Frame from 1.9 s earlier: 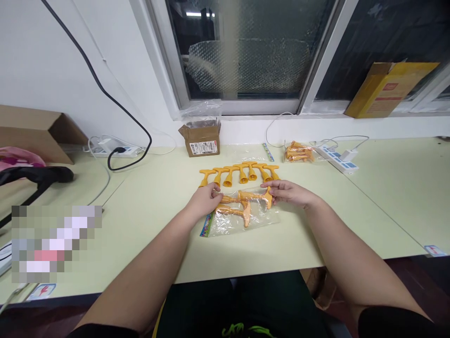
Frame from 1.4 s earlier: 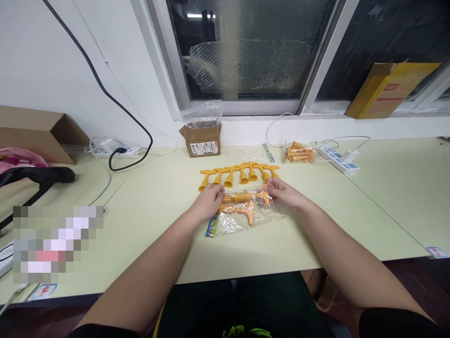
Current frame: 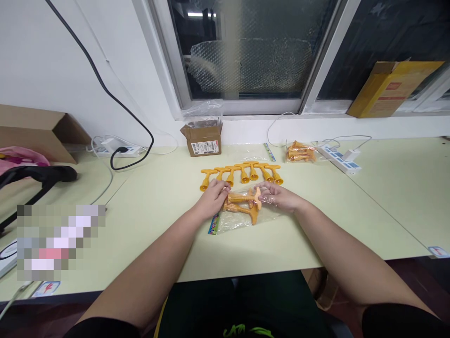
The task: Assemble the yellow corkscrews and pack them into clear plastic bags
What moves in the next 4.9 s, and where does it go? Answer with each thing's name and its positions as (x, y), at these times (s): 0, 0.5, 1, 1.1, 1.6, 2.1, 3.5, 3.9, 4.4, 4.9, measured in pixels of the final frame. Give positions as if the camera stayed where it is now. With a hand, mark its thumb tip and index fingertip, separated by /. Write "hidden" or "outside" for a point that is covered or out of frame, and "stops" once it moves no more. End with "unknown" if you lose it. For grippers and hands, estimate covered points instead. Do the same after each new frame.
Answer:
yellow corkscrew: (276, 174) (276, 174) (276, 174) (276, 174) (276, 174) (276, 174) (279, 179) (288, 182) (273, 189) (265, 190)
left hand: (228, 189)/(231, 191) (236, 200)/(239, 194) (238, 206)/(244, 198) (238, 206)/(245, 198) (238, 206)/(244, 197) (238, 205)/(244, 197) (235, 198)/(239, 194) (232, 194)/(233, 195) (231, 191)/(231, 193) (230, 190)/(231, 192)
right hand: (259, 200)/(255, 190) (257, 203)/(254, 195) (255, 204)/(254, 195) (254, 204)/(254, 196) (254, 208)/(255, 198) (255, 210)/(256, 197) (285, 186)/(284, 179) (283, 177)/(283, 167) (277, 177)/(286, 175) (276, 187)/(277, 179)

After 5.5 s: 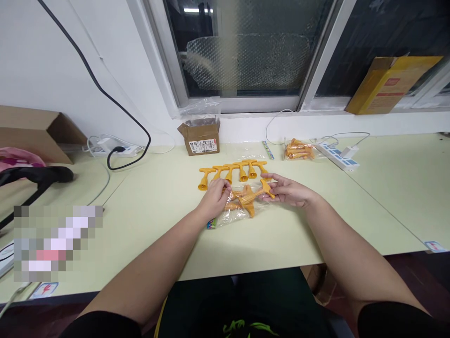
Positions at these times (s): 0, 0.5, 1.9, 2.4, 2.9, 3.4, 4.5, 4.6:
clear plastic bag with colorful header: (240, 204) (242, 205) (243, 209) (246, 216) stops
yellow corkscrew: (256, 193) (256, 195) (252, 208) (256, 214) (257, 208) (248, 202) (246, 210) (247, 209)
left hand: (228, 188)/(229, 191) (229, 188)/(230, 192) (239, 198)/(242, 198) (242, 199)/(242, 203) (239, 195)/(241, 198) (244, 202)/(246, 197) stops
right hand: (269, 193)/(263, 178) (265, 195)/(271, 185) (265, 210)/(252, 203) (264, 216)/(255, 212) (262, 205)/(259, 201) (256, 201)/(257, 192) (247, 201)/(247, 202) (247, 199)/(247, 198)

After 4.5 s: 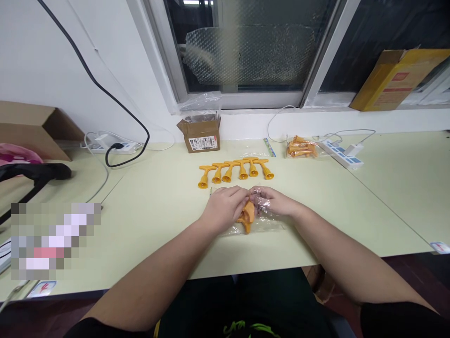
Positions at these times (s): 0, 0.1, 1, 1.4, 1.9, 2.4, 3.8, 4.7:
clear plastic bag with colorful header: (245, 213) (245, 213) (239, 212) (241, 210) (243, 211) (243, 209) stops
yellow corkscrew: (266, 168) (266, 168) (266, 168) (266, 169) (270, 175) (281, 175) (265, 185) (252, 194)
left hand: (245, 199)/(248, 200) (246, 199)/(248, 198) (248, 206)/(248, 195) (245, 209)/(262, 199) (244, 209)/(257, 202) (245, 205)/(248, 200) (240, 192)/(242, 195) (244, 195)/(247, 197)
right hand: (248, 200)/(248, 201) (248, 198)/(248, 197) (259, 198)/(258, 195) (268, 181)/(265, 169) (270, 178)/(275, 177) (281, 174)/(280, 157) (273, 180)/(271, 183) (255, 190)/(252, 191)

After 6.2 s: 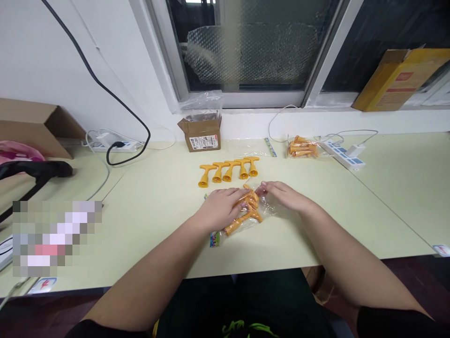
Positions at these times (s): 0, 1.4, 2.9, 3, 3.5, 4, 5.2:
clear plastic bag with colorful header: (238, 210) (244, 193) (240, 193) (240, 196) (239, 197) (240, 195) (244, 203)
left hand: (245, 203)/(251, 192) (246, 210)/(236, 172) (229, 186)/(227, 184) (228, 192)/(230, 178) (243, 197)/(238, 181) (247, 203)/(236, 178) (246, 199)/(240, 179)
right hand: (259, 186)/(256, 197) (250, 210)/(248, 183) (250, 208)/(250, 181) (248, 203)/(249, 183) (250, 199)/(247, 177) (248, 196)/(249, 182) (253, 184)/(258, 183)

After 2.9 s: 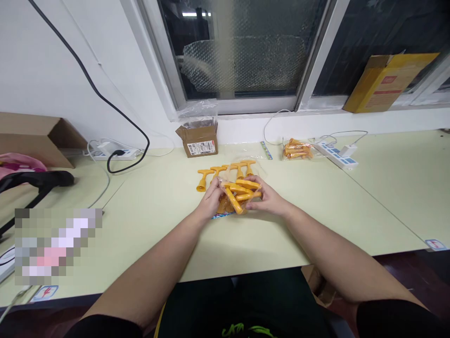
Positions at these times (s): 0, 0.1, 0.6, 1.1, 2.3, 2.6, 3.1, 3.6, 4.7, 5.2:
clear plastic bag with colorful header: (236, 195) (236, 198) (236, 199) (237, 198) (241, 205) (244, 200) (241, 200) (242, 197) stops
left hand: (226, 189)/(224, 187) (225, 195)/(226, 181) (240, 199)/(234, 184) (243, 205)/(233, 181) (242, 201)/(237, 181) (242, 205)/(237, 185) (237, 198)/(234, 175) (244, 203)/(243, 189) (237, 206)/(239, 190) (231, 182)/(227, 178)
right hand: (246, 209)/(246, 183) (244, 204)/(245, 185) (246, 201)/(243, 180) (244, 198)/(245, 185) (248, 186)/(254, 185) (253, 179)/(256, 180) (244, 204)/(239, 192) (242, 201)/(237, 186) (240, 201)/(240, 181) (256, 176)/(247, 182)

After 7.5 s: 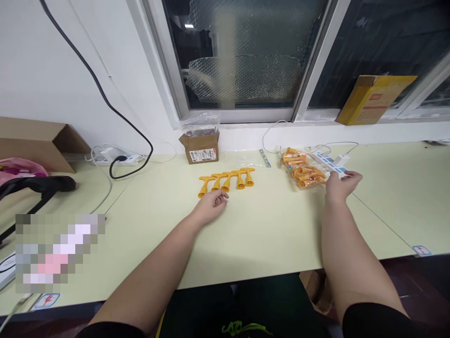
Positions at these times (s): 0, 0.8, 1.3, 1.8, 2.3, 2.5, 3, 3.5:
clear plastic bag with colorful header: (245, 160) (245, 160) (245, 160) (234, 190) (235, 205) (237, 199) (233, 195) (244, 222)
left hand: (226, 203)/(228, 201) (227, 207)/(230, 206) (227, 206)/(229, 206) (225, 196)/(225, 184) (218, 186)/(221, 185) (212, 180)/(218, 182) (224, 196)/(226, 194) (227, 200)/(220, 185)

